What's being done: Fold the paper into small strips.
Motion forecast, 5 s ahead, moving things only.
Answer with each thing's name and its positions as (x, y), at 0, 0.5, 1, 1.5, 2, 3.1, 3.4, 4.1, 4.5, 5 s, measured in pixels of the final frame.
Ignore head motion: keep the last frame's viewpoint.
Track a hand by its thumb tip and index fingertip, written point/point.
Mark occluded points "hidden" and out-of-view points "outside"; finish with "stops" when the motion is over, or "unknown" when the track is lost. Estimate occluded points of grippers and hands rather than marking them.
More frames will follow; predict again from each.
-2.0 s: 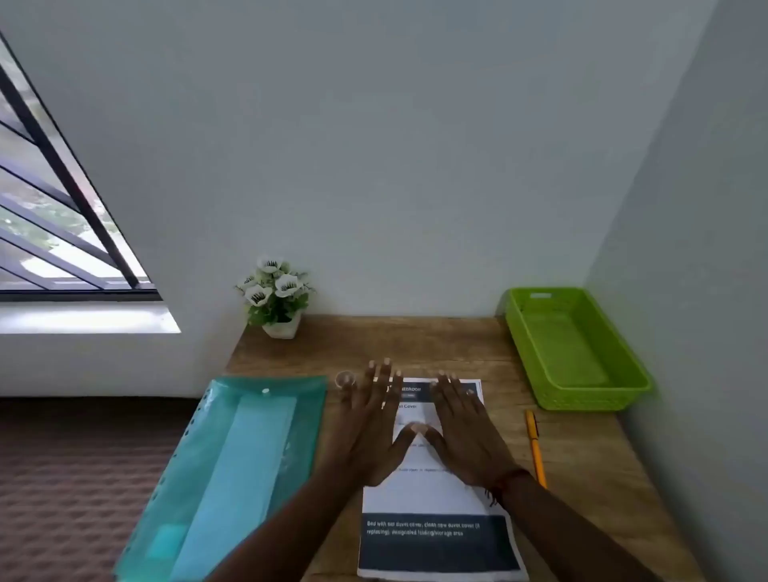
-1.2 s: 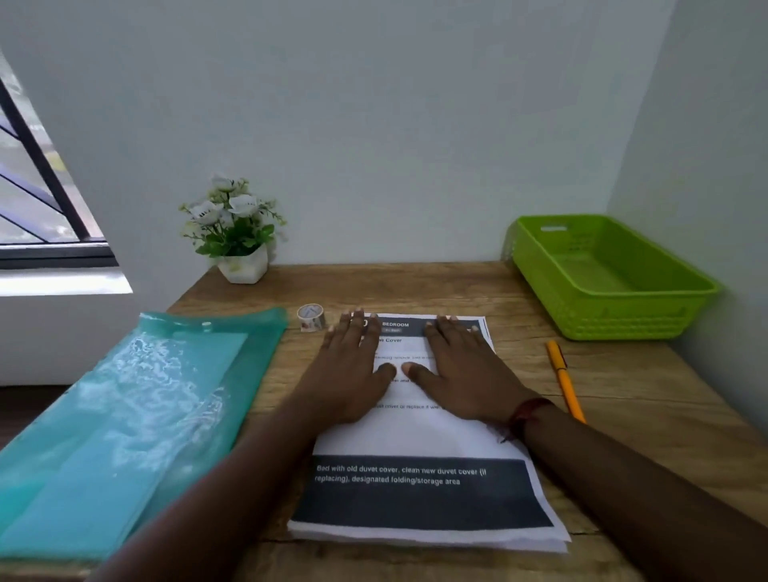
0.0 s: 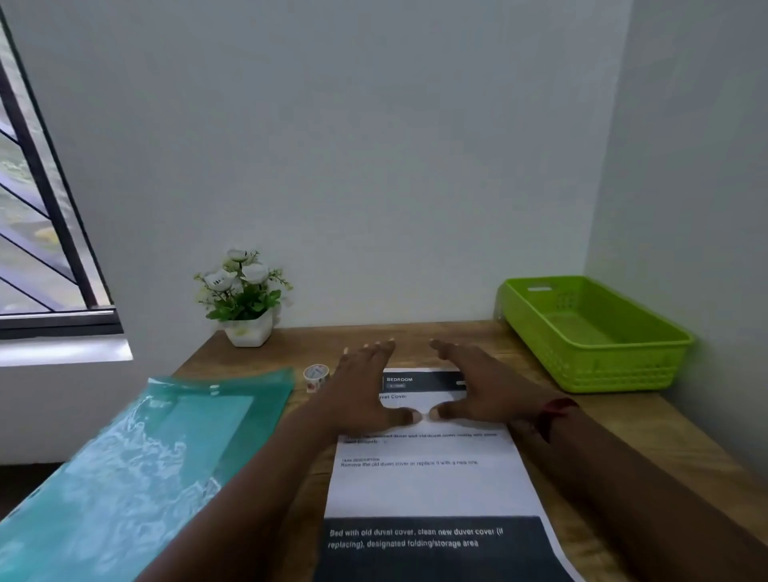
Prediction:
left hand: (419, 411)/(393, 338) (413, 418)/(388, 342) (413, 416)/(386, 343) (389, 377)/(389, 339) (388, 379)/(384, 370) (398, 418)/(395, 392) (412, 430)/(403, 389) (405, 422)/(395, 390) (408, 418)/(401, 384) (408, 417)/(394, 368)
right hand: (429, 412)/(430, 337) (435, 410)/(434, 341) (434, 402)/(433, 343) (452, 380)/(446, 343) (452, 374)/(451, 363) (430, 413)/(419, 398) (427, 433)/(414, 395) (422, 430)/(413, 396) (433, 420)/(425, 382) (432, 422)/(427, 373)

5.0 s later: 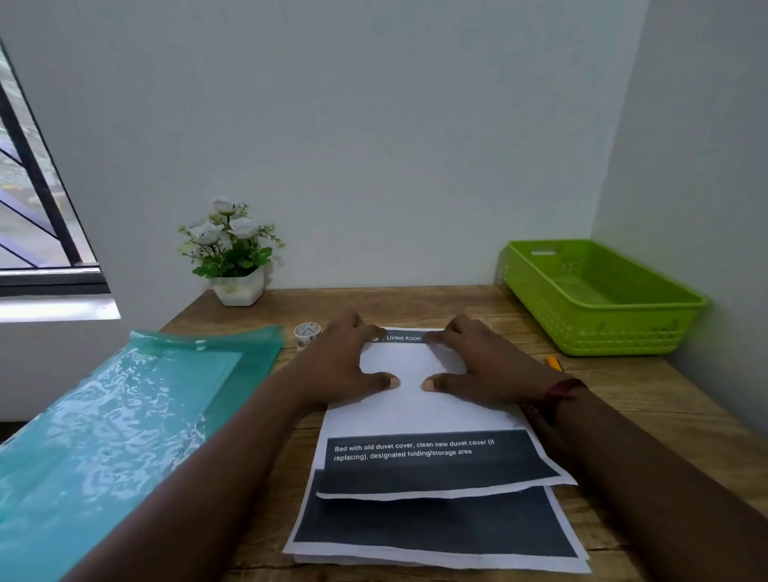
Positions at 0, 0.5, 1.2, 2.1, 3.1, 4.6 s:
printed duvet-cover sheet: (420, 414) (421, 388) (411, 378) (410, 379) (416, 372) (413, 368)
left hand: (400, 375)/(388, 327) (392, 333)/(382, 316) (380, 355)/(385, 347) (407, 380)/(398, 345) (403, 383)/(389, 317) (391, 384)/(396, 341)
right hand: (424, 381)/(422, 332) (437, 334)/(441, 319) (440, 353)/(434, 345) (422, 383)/(418, 347) (435, 372)/(440, 317) (429, 384)/(433, 356)

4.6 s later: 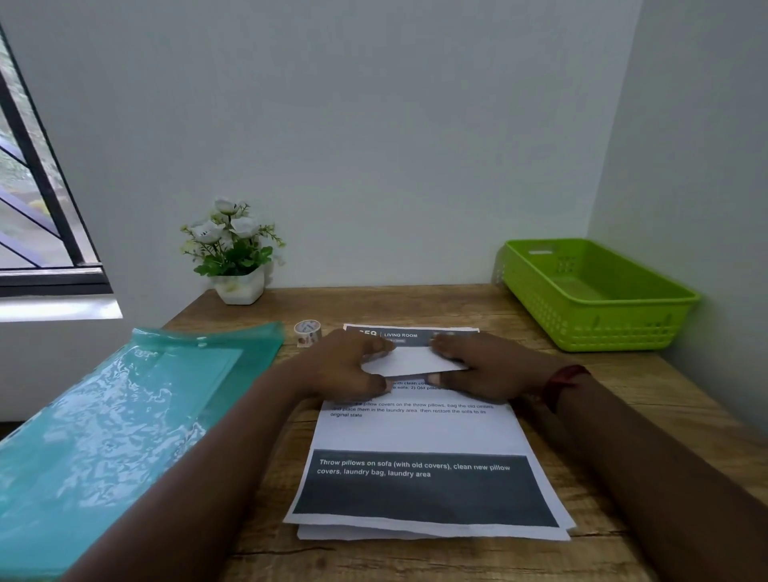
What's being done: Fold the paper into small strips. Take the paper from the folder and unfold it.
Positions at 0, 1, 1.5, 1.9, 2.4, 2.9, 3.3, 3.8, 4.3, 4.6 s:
teal plastic folder: (144, 432) (144, 432) (144, 432) (144, 432) (144, 432) (144, 432) (144, 432) (144, 432) (168, 451) (184, 453)
left hand: (391, 379)/(395, 338) (395, 378)/(391, 345) (386, 376)/(382, 343) (380, 366)/(381, 334) (320, 333)/(320, 309) (304, 341)/(310, 320) (305, 346)/(314, 319) (273, 319)/(267, 302) (164, 358)/(141, 343) (159, 368)/(134, 359)
right hand: (428, 379)/(432, 352) (421, 375)/(426, 344) (437, 371)/(448, 357) (432, 369)/(444, 357) (426, 344)/(426, 321) (430, 336)/(424, 321) (425, 344)/(420, 324) (330, 364)/(326, 338) (186, 389)/(210, 386) (189, 354)/(208, 362)

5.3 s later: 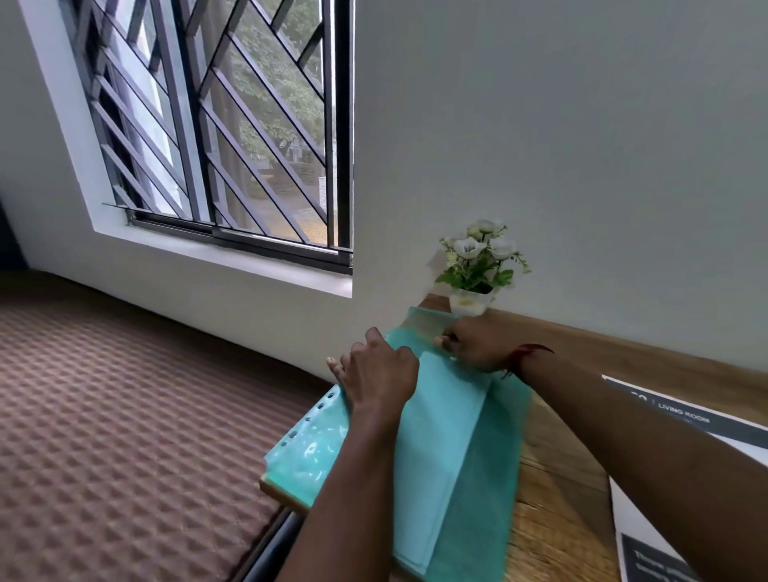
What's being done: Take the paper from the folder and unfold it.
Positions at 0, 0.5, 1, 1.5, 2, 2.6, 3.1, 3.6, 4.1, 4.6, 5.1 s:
white envelope: (434, 450) (434, 450) (434, 450) (434, 450) (437, 447) (433, 446) (437, 423) (441, 397) (449, 394) (476, 336) (535, 295)
left hand: (398, 347)/(377, 337) (397, 347)/(377, 335) (397, 348)/(376, 331) (396, 346)/(376, 331) (397, 344)/(376, 330) (401, 338)/(377, 319) (400, 344)/(381, 326) (406, 352)/(391, 327) (405, 357)/(396, 336) (405, 360)/(397, 341) (401, 365)/(392, 348)
right hand: (439, 335)/(460, 354) (439, 329)/(449, 344) (449, 344)/(440, 347) (458, 342)/(444, 347) (455, 341)/(448, 348) (457, 342)/(431, 342) (458, 333)/(457, 333) (448, 312)/(435, 294) (463, 317)/(453, 310) (491, 267)/(474, 262) (583, 267)/(552, 231)

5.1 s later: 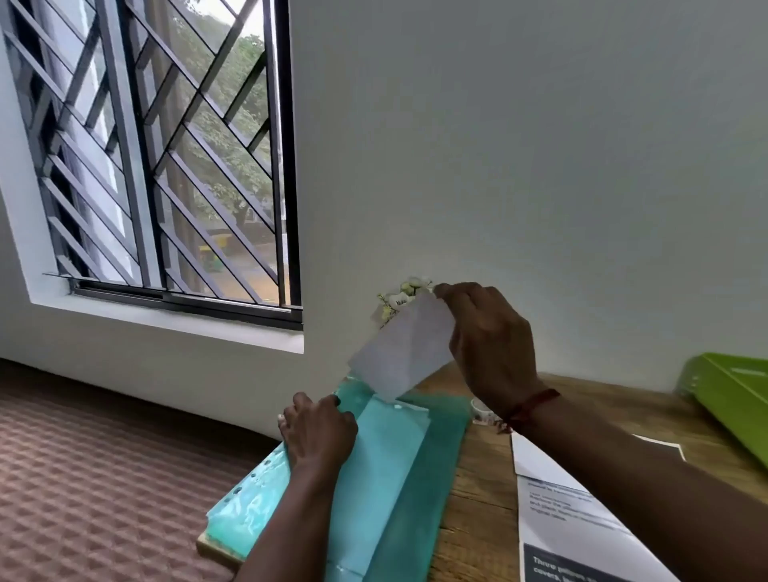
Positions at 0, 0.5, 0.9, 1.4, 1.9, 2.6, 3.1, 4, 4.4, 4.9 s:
white envelope: (410, 343) (506, 377) (582, 416) (593, 424) (564, 423) (561, 399) (567, 412) (570, 411) (571, 414) (536, 408)
teal plastic folder: (354, 492) (377, 467) stops
left hand: (341, 414)/(335, 399) (371, 375)/(369, 360) (568, 388)/(550, 360) (647, 495)/(632, 380) (586, 461)/(586, 375) (576, 400)/(584, 353) (617, 465)/(629, 372) (567, 456)/(587, 363) (525, 447)/(544, 356) (543, 440)/(553, 350)
right hand: (470, 316)/(444, 290) (601, 349)/(590, 330) (677, 405)/(675, 392) (684, 417)/(684, 403) (670, 424)/(689, 390) (670, 414)/(688, 439) (666, 428)/(644, 420) (674, 419)/(680, 425) (677, 423)/(686, 433) (670, 423)/(677, 453)

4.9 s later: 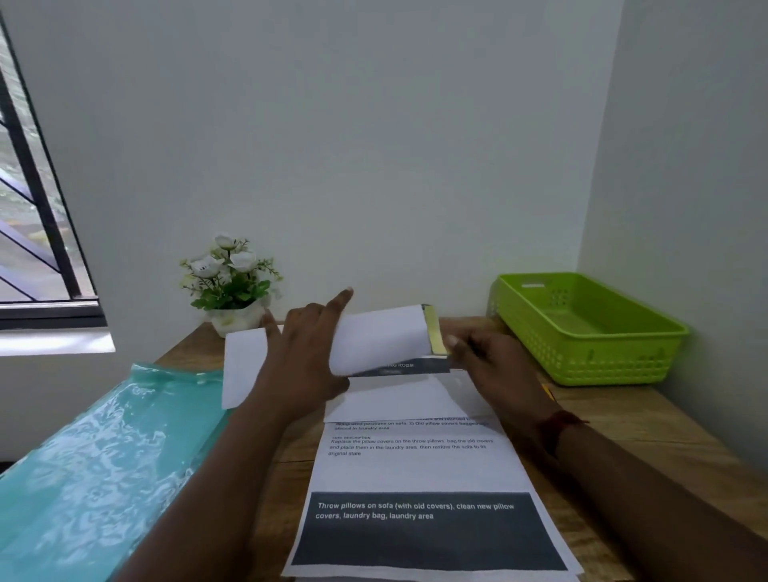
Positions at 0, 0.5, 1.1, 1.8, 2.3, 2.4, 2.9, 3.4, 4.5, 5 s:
printed duvet-cover sheet: (406, 396) (396, 397) (426, 380) (455, 351) (444, 374) (443, 374) (448, 374) (441, 381) (417, 339) (415, 342)
white envelope: (336, 350) (311, 373) (289, 367) (275, 366) (276, 368) (275, 368) (279, 368) (300, 371) (284, 358) (296, 359)
left hand: (347, 380)/(346, 287) (330, 390)/(325, 306) (318, 377)/(299, 304) (294, 390)/(302, 316) (295, 398)/(314, 308) (295, 400)/(317, 308) (293, 403)/(321, 315) (323, 405)/(342, 323) (319, 381)/(311, 306) (339, 387)/(326, 309)
right hand: (451, 337)/(458, 362) (411, 413)/(412, 362) (446, 361)/(449, 345) (491, 328)/(485, 329) (466, 344)/(463, 354) (464, 344)/(461, 352) (471, 341)/(472, 354) (460, 349)/(457, 358) (457, 345)/(491, 297) (438, 364)/(462, 305)

